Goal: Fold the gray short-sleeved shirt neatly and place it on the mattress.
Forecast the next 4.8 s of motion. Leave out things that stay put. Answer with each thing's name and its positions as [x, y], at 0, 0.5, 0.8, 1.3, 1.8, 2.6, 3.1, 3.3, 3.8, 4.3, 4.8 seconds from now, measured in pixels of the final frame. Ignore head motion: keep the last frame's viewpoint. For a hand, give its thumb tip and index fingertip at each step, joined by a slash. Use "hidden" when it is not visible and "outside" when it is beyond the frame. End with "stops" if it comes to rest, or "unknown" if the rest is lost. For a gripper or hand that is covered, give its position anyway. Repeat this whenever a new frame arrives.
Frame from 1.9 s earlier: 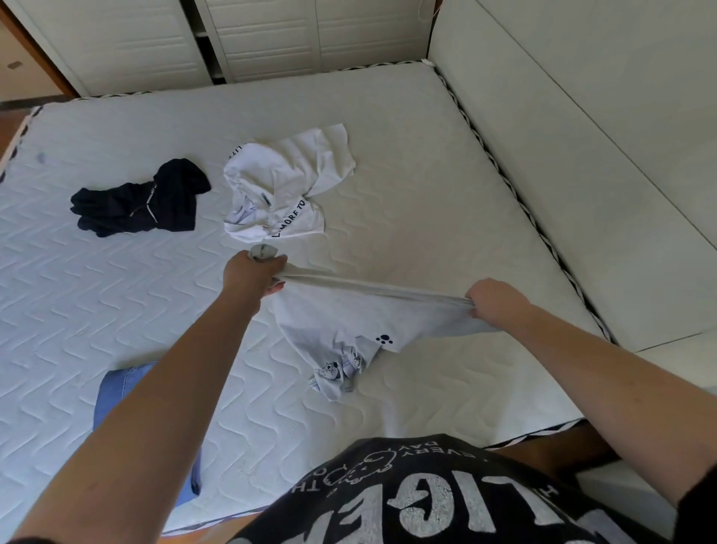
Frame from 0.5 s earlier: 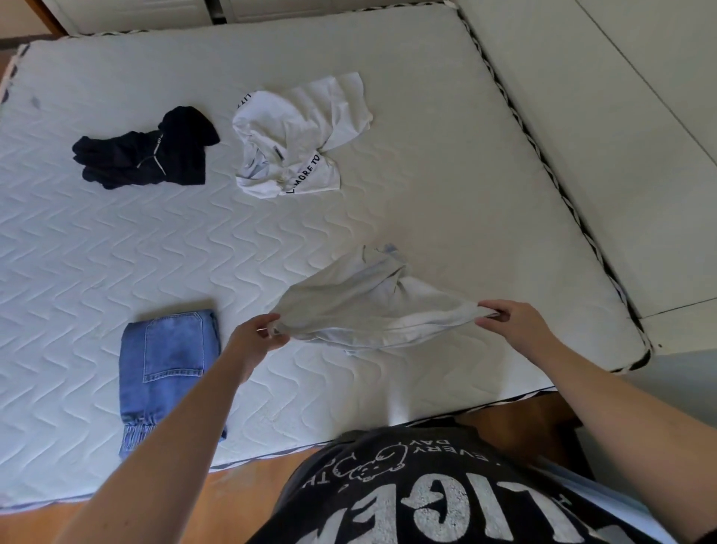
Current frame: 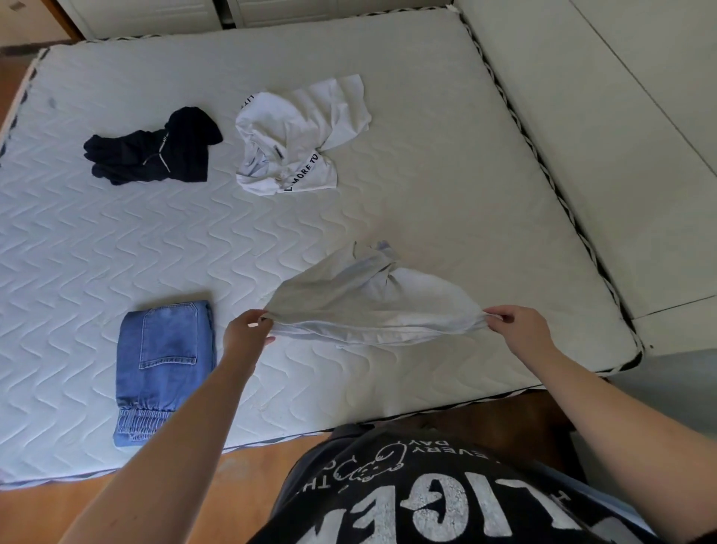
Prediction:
gray short-sleeved shirt with plaid trim: [367, 301] [377, 304] [373, 307] [378, 302] [362, 235] [406, 14] [405, 193] [395, 238] [398, 275] [401, 290] [400, 292]
left hand: [269, 322]/[273, 319] [254, 343]/[258, 326] [244, 346]/[254, 327] [253, 330]/[265, 331] [232, 133]/[239, 131] outside [292, 252]/[286, 247] [300, 329]/[299, 330] [307, 396]/[306, 405] [315, 424]/[313, 440] [316, 422]/[305, 417]
right hand: [485, 319]/[483, 314] [508, 330]/[502, 319] [500, 327]/[500, 324] [522, 295]/[518, 298] [533, 116]/[533, 119] outside [537, 217]/[537, 216] [524, 294]/[525, 296] [525, 362]/[527, 365] [535, 387]/[541, 390] [527, 379]/[537, 376]

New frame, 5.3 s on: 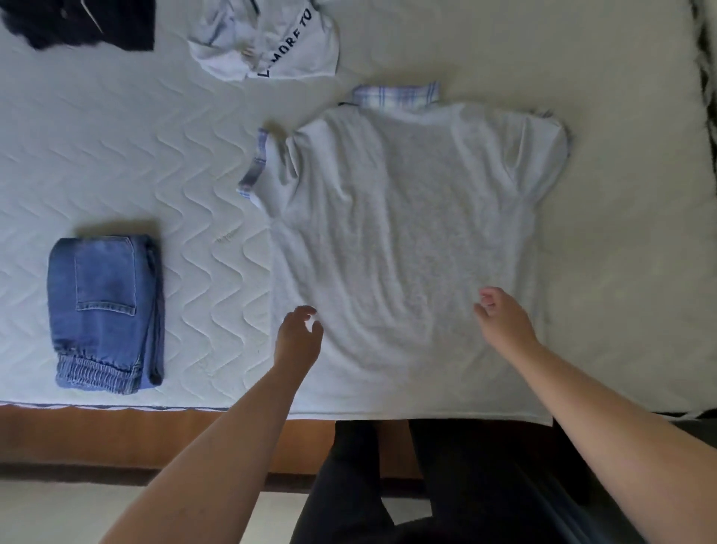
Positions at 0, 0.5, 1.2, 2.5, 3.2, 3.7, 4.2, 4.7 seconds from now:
gray short-sleeved shirt with plaid trim: [406, 252] [406, 252] [384, 232] [372, 226] [402, 239] [416, 232] [431, 221] [431, 223]
left hand: [316, 323]/[315, 312] [290, 217]/[283, 204] [247, 185]/[247, 194] [233, 161]/[235, 140] [381, 160]/[369, 142] [504, 136]/[513, 107] [510, 122]/[507, 116] [511, 138]/[528, 130]
right hand: [475, 308]/[480, 297] [387, 210]/[390, 191] [258, 157]/[264, 138] [307, 125]/[299, 106] [445, 150]/[456, 134] [545, 132]/[553, 134] [570, 177]/[585, 192] [555, 128]/[557, 142]

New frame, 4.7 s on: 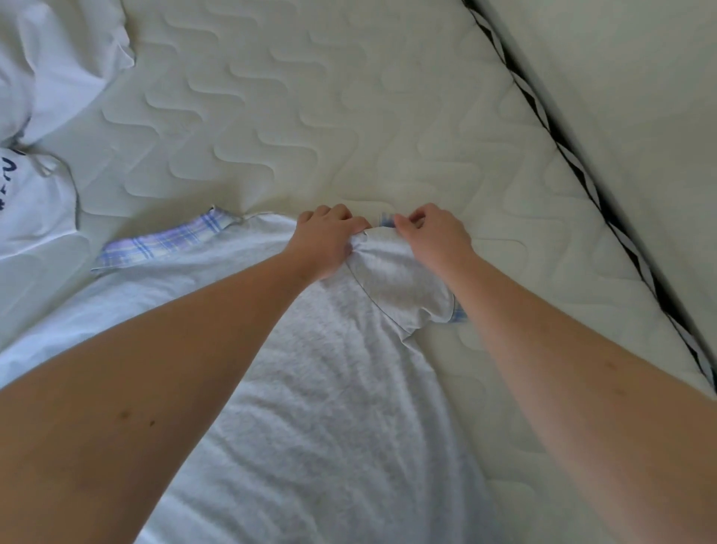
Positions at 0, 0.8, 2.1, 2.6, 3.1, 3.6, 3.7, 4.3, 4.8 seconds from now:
gray short-sleeved shirt with plaid trim: [274, 415] [273, 408] [288, 425] [281, 436] [255, 444] [257, 443] [260, 441] [258, 448] [261, 430]
left hand: [349, 239]/[366, 221] [347, 243]/[334, 212] [464, 198]/[454, 205] [436, 272]/[423, 262] [405, 328]/[399, 314] [384, 312]/[386, 308] [356, 286]/[360, 279] [240, 216]/[234, 210] [307, 270]/[281, 229]
right hand: [394, 214]/[408, 223] [459, 220]/[458, 224] [456, 311]/[461, 307] [446, 317]/[471, 339] [457, 326]/[463, 360] [437, 314]/[453, 323] [443, 312]/[469, 310] [340, 334]/[354, 287] [428, 263]/[452, 274]

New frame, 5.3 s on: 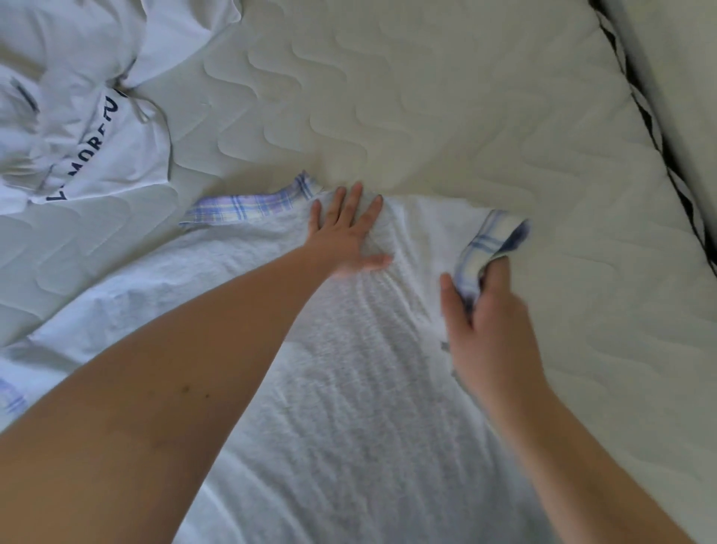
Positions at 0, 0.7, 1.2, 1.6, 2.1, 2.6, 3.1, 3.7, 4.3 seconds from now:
gray short-sleeved shirt with plaid trim: [325, 409] [274, 423] [279, 433] [280, 433] [280, 424] [285, 424] [283, 424] [294, 451] [279, 496]
left hand: [387, 251]/[376, 195] [308, 287]/[305, 283] [350, 239]/[330, 239] [372, 194]/[374, 197] [348, 228]/[347, 218] [375, 199]/[357, 193] [377, 223]/[374, 205] [430, 420]/[421, 418] [416, 495]/[410, 482]
right hand: [443, 278]/[463, 279] [306, 398]/[315, 343] [330, 409]/[334, 374] [403, 353]/[427, 340] [409, 339]/[410, 349] [414, 342]/[410, 347] [426, 342]/[420, 345] [465, 531]/[482, 515] outside

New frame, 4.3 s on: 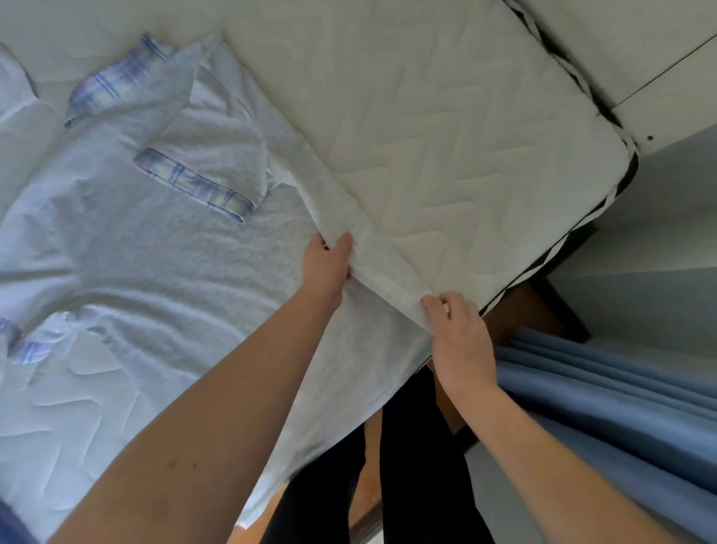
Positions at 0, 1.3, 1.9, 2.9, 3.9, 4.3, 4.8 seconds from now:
gray short-sleeved shirt with plaid trim: [241, 269] [262, 279] [263, 279] [249, 276] [224, 253] stops
left hand: [345, 234]/[341, 235] [405, 278]/[401, 274] [400, 304]/[383, 286] [324, 301]/[329, 300] [305, 226]/[290, 229] [286, 172]/[283, 176] [258, 172]/[247, 178]
right hand: [442, 329]/[432, 302] [478, 329]/[463, 314] [458, 343]/[453, 317] [442, 333]/[428, 312] [340, 209]/[351, 203] [325, 183]/[336, 186] [311, 168]/[323, 171]

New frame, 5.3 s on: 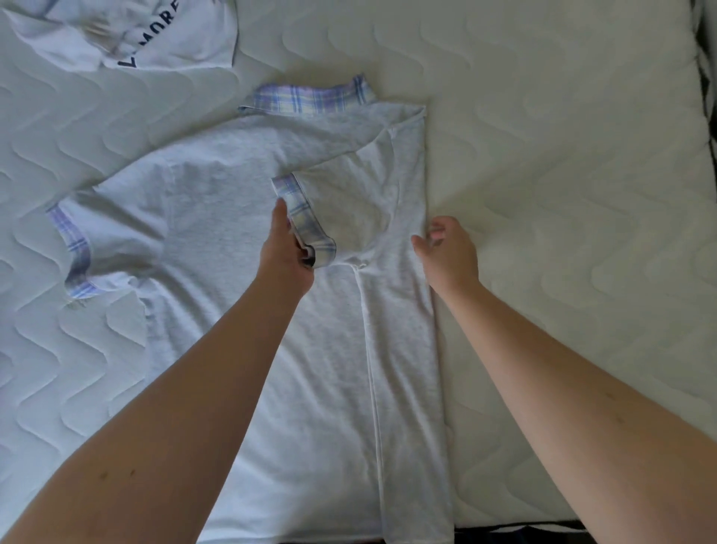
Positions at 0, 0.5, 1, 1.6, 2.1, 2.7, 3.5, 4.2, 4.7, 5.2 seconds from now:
gray short-sleeved shirt with plaid trim: [294, 314] [289, 310] [285, 294] [284, 297] [291, 297] [299, 306] [293, 312] [299, 320] [301, 303] [304, 297]
left hand: [292, 200]/[311, 212] [315, 188]/[315, 183] [305, 177]/[310, 173] [307, 171]/[311, 176] [307, 180]/[312, 172] [389, 346]/[383, 339] [385, 413]/[375, 421] [388, 190]/[383, 168] [413, 130]/[396, 126] [428, 124]/[405, 126]
right hand: [416, 237]/[431, 225] [426, 136]/[424, 108] [417, 115]/[423, 118] [405, 125]/[417, 116] [391, 245]/[388, 207] [416, 331]/[430, 342] [421, 408]/[442, 437] [419, 276]/[431, 274] [413, 260]/[433, 277] [432, 252]/[435, 267]

